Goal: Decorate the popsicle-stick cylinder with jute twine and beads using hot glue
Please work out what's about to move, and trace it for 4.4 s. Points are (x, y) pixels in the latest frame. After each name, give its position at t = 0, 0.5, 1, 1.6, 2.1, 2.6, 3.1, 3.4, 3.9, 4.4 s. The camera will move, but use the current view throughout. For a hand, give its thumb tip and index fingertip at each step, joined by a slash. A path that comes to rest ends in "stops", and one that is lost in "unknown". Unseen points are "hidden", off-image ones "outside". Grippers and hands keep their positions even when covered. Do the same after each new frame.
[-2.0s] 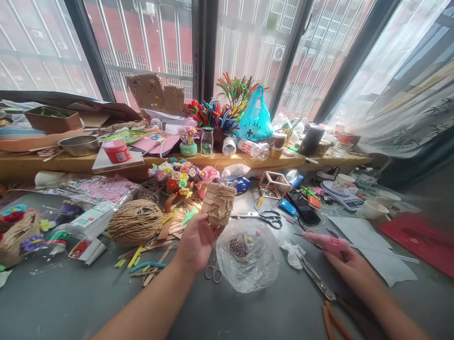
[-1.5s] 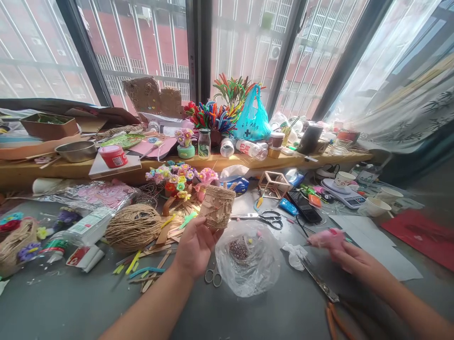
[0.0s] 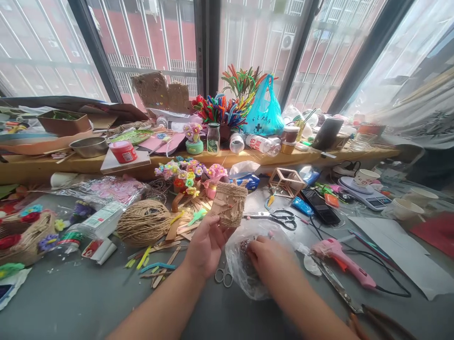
twine-wrapped popsicle-stick cylinder: (229, 204) (234, 206) (228, 202) (224, 200) (222, 200) (221, 202) (224, 200) (225, 201) (225, 203) (220, 203)
left hand: (222, 215)/(228, 198) (229, 219)/(232, 200) (232, 217)/(218, 202) (224, 211)/(216, 205) (213, 209)/(219, 203) (213, 210)/(216, 202) (223, 212)/(211, 205) (227, 215)/(213, 203) (233, 219)/(215, 199) (235, 219)/(209, 197)
right hand: (253, 249)/(250, 259) (255, 251)/(249, 258) (254, 254)/(246, 257) (254, 246)/(246, 246) (250, 248)/(238, 246) (249, 249)/(241, 250) (253, 255)/(246, 259) (252, 254)/(246, 258) (253, 255)/(245, 256) (252, 254)/(244, 255)

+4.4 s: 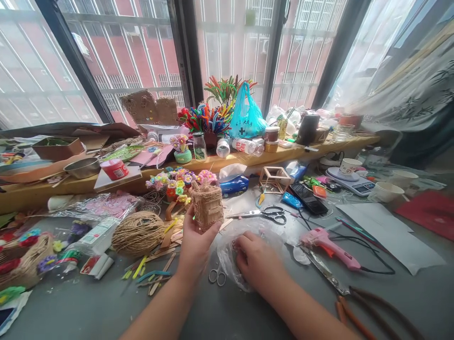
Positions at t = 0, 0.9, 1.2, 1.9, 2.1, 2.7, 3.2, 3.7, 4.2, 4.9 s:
twine-wrapped popsicle-stick cylinder: (208, 207) (208, 207) (208, 207) (231, 221) (232, 222) (232, 221) (217, 212) (207, 209) (228, 217) (221, 213)
left hand: (222, 221)/(198, 203) (218, 220)/(203, 205) (218, 220)/(204, 204) (241, 242)/(228, 216) (243, 242)/(227, 213) (238, 245)/(229, 214) (221, 223)/(214, 207) (209, 216)/(206, 204) (222, 224)/(227, 211) (220, 223)/(220, 208)
right hand: (245, 253)/(237, 254) (242, 251)/(236, 253) (241, 249)/(235, 252) (246, 239)/(243, 240) (244, 239)/(243, 240) (243, 239)/(239, 239) (250, 237)/(246, 238) (246, 257)/(244, 263) (255, 256)/(245, 257) (244, 252)/(242, 257)

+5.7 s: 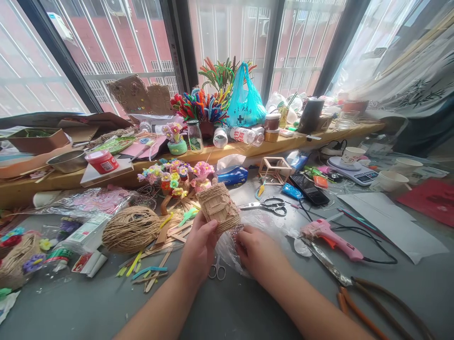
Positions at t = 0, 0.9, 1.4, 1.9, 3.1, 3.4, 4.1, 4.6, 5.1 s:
right hand: (241, 244)/(240, 251) (244, 242)/(242, 246) (240, 242)/(239, 249) (241, 238)/(240, 244) (242, 233)/(238, 237) (239, 233)/(236, 237) (237, 225)/(238, 233) (234, 226)/(235, 236) (234, 226)/(234, 236)

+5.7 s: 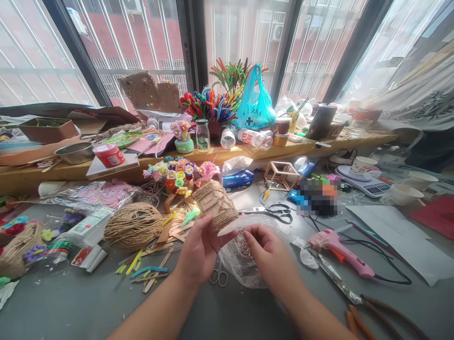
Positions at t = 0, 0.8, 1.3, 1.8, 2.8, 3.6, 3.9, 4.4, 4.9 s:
twine-wrapped popsicle-stick cylinder: (216, 206) (236, 218) (236, 218) (236, 220) (229, 216) (232, 216) stops
left hand: (212, 214)/(219, 204) (245, 235)/(230, 209) (242, 235)/(229, 209) (242, 234)/(230, 211) (231, 222)/(228, 210) (242, 235)/(221, 206) stops
right hand: (241, 229)/(242, 239) (250, 233)/(248, 241) (250, 230)/(255, 230) (247, 230)/(254, 234) (252, 231)/(246, 231) (243, 233)/(241, 238) (244, 230)/(243, 237) (248, 228)/(245, 237) (251, 228)/(248, 236)

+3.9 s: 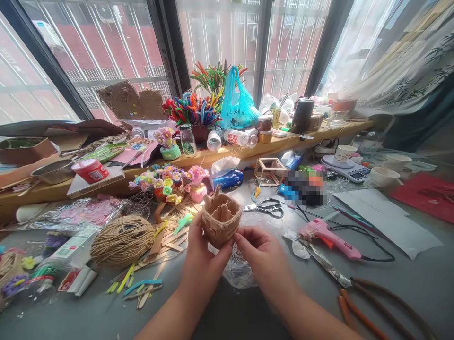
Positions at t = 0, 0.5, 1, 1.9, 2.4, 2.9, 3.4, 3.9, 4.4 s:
left hand: (233, 237)/(208, 210) (235, 237)/(207, 211) (235, 237)/(210, 212) (237, 238)/(213, 211) (239, 238)/(216, 209) (229, 236)/(218, 215) (225, 232)/(217, 217) (212, 218)/(214, 216) (209, 216)/(215, 215)

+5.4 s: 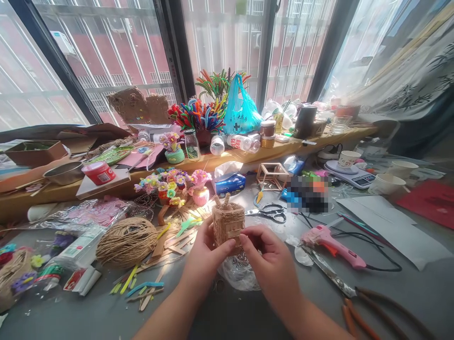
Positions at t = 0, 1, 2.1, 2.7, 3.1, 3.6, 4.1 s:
left hand: (236, 238)/(221, 213) (220, 236)/(224, 215) (230, 238)/(226, 219) (234, 243)/(226, 223) (234, 242)/(226, 222) (226, 235)/(229, 220) (222, 236)/(228, 218)
right hand: (242, 236)/(239, 239) (244, 237)/(243, 241) (240, 242)/(239, 248) (239, 243)/(239, 248) (240, 242)/(239, 248) (247, 237)/(245, 242) (243, 241)/(242, 244)

